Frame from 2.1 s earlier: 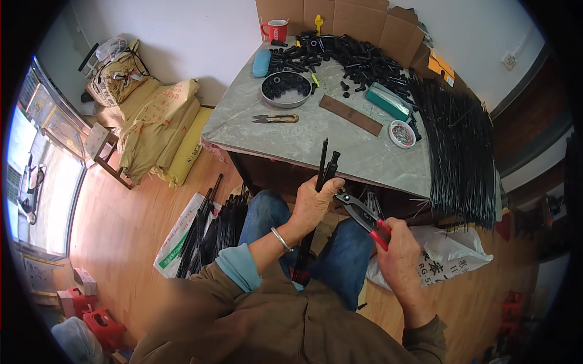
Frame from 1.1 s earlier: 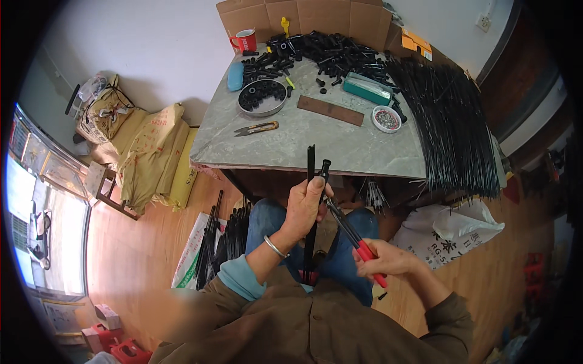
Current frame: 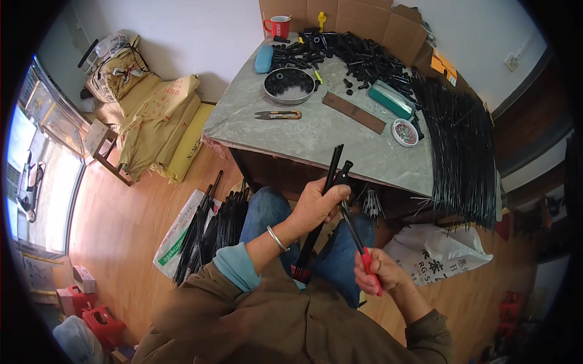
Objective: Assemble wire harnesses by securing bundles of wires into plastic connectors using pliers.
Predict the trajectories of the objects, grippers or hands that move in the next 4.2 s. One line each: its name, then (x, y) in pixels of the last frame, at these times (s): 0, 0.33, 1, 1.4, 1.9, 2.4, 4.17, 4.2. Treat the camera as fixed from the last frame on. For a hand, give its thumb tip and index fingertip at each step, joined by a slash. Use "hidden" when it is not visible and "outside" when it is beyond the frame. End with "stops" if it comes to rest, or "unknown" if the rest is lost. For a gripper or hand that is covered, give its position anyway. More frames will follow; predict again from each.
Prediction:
red-handled pliers: (359, 243) (358, 221) (355, 224) (356, 230) (357, 229) (366, 197) (370, 167) (370, 168)
bundle of black metal ribs: (319, 223) (313, 216) (312, 216) (314, 216) (315, 217) (316, 204) (309, 217) (310, 218)
left hand: (343, 182)/(343, 198) (332, 173)/(336, 192) (328, 169)/(334, 190) (329, 167)/(337, 193) (333, 168)/(341, 195) (330, 157)/(339, 178) (323, 177)/(336, 186) (322, 177)/(335, 185)
right hand: (368, 264)/(356, 264) (368, 245)/(370, 230) (363, 246)/(365, 229) (361, 250)/(350, 241) (357, 246)/(350, 253) (378, 209)/(379, 207) (344, 179)/(339, 184) (344, 180)/(339, 186)

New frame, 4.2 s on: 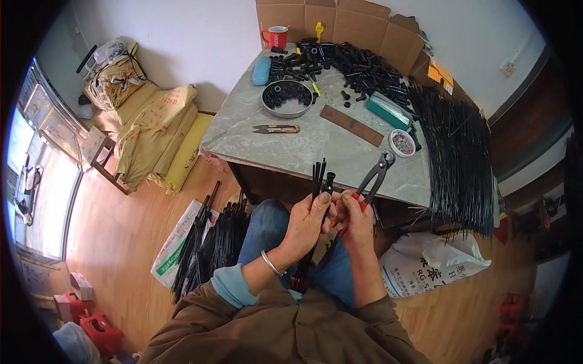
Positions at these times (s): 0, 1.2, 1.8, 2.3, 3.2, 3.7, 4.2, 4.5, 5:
red-handled pliers: (372, 182) (369, 180) (362, 179) (355, 182) (358, 182) (347, 234) (353, 247) (356, 243) (364, 236)
bundle of black metal ribs: (312, 232) (313, 234) (309, 229) (307, 230) (309, 231) (301, 221) (312, 228) stops
left hand: (325, 192)/(337, 199) (331, 195)/(332, 204) (319, 185)/(334, 191) (319, 183)/(331, 192) (322, 184)/(335, 193) (311, 171)/(327, 198) (326, 180)/(335, 208) stops
right hand: (345, 194)/(341, 200) (342, 190)/(336, 198) (338, 194)/(332, 200) (334, 197)/(329, 205) (333, 198)/(329, 199) (342, 254)/(337, 244) (350, 259)/(337, 254) (353, 262)/(349, 258) (364, 255)/(358, 249)

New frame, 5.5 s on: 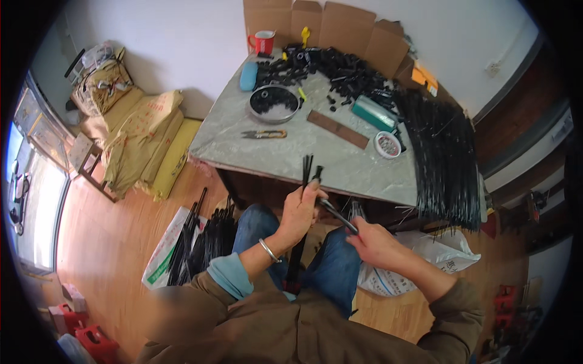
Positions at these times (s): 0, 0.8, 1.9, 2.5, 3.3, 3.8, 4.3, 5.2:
red-handled pliers: (344, 221) (366, 170) stops
bundle of black metal ribs: (302, 229) (249, 189) (313, 246) (306, 243) (304, 227) (308, 218) (305, 229) (305, 227)
small black plastic ring connector: hidden hidden hidden hidden (286, 104) (323, 174) (310, 188) (311, 186)
left hand: (316, 182)/(321, 202) (146, 126)/(173, 135) (325, 216)/(323, 211) (328, 212)/(320, 216) (288, 110)/(287, 102) (322, 165)/(327, 165) (308, 182)/(317, 183) (309, 178)/(310, 181)
right hand: (348, 239)/(356, 229) (335, 253)/(329, 251) (318, 226)/(320, 224) (320, 222)/(323, 226) (315, 210)/(316, 208) (315, 198)/(312, 197) (306, 209)/(305, 209) (305, 206)/(305, 206)

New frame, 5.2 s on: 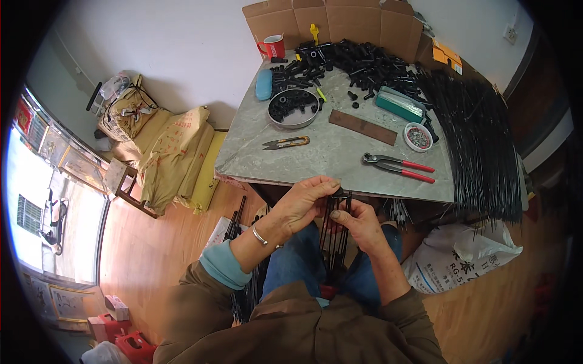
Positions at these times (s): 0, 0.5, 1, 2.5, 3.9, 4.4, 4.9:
red-handled pliers: (397, 167) (397, 167) (397, 167) (397, 167) (397, 167) (394, 166) (363, 223)
bundle of black metal ribs: (334, 235) (337, 236) (338, 240) (329, 249) (321, 253) (311, 259) (308, 262)
small black plastic ring connector: (337, 192) (342, 189) (343, 193) (328, 202) (316, 213) hidden hidden
left hand: (334, 184)/(336, 186) (344, 199)/(343, 188) (346, 201)/(345, 188) (332, 208)/(329, 201) (317, 209)/(330, 210) (279, 200)/(303, 221) (300, 196)/(323, 215)
right hand: (333, 212)/(334, 212) (337, 208)/(335, 209) (344, 208)/(340, 209) (333, 212)/(337, 223) (333, 211)/(331, 228) (403, 175)/(409, 171) (382, 230)/(387, 221)

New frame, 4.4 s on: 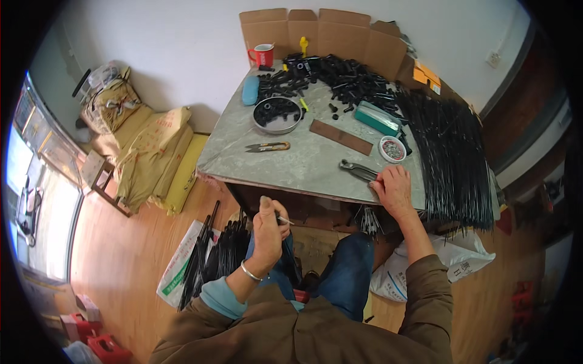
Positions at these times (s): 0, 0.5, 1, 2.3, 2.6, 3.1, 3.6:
red-handled pliers: (369, 175) (337, 224) (333, 220) (322, 256) (332, 241) (326, 244) (332, 247)
bundle of black metal ribs: (290, 257) (287, 259) (284, 262) (289, 260) (286, 267) (281, 269) (282, 263)
left hand: (261, 198)/(282, 220) (282, 194)/(302, 215) (283, 195)/(302, 216) (282, 203)/(300, 225) (290, 202)/(308, 224) (288, 204)/(306, 227) (288, 198)/(308, 225)
right hand: (377, 183)/(383, 179) (357, 231)/(362, 223) (361, 226)/(358, 216) (334, 260)/(332, 268) (341, 263)/(344, 254) (345, 260)/(342, 246) (336, 262)/(333, 262)

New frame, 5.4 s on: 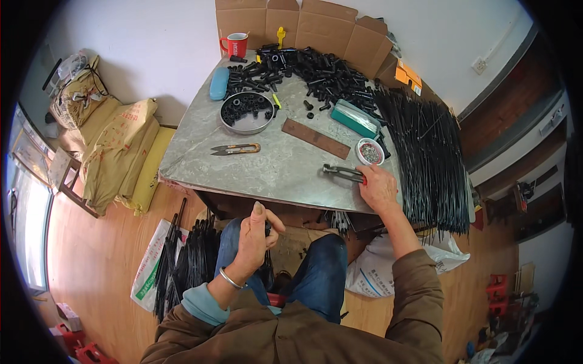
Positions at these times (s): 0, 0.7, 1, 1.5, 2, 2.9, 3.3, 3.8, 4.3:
red-handled pliers: (352, 175) (327, 219) (346, 204) (318, 211) (288, 224) (295, 223) (259, 258) (295, 272) (300, 269)
bundle of black metal ribs: (267, 264) (266, 274) (278, 276) (277, 288) (264, 287) (260, 293) (254, 289) (251, 285) (258, 285)
left hand: (255, 204)/(278, 231) (256, 214)/(279, 240) (274, 232)/(301, 227) (279, 244)/(289, 227) (262, 249)/(274, 225) (254, 236)/(273, 219) (238, 225)/(267, 230) (242, 218)/(270, 244) (258, 222)/(278, 245)
right hand: (364, 181)/(361, 170) (341, 215)/(341, 211) (321, 217)/(321, 226) (293, 222)/(292, 228) (278, 226)/(279, 225) (274, 237)/(270, 240) (258, 259)/(257, 243) (294, 289)/(283, 275) (302, 283)/(298, 273)

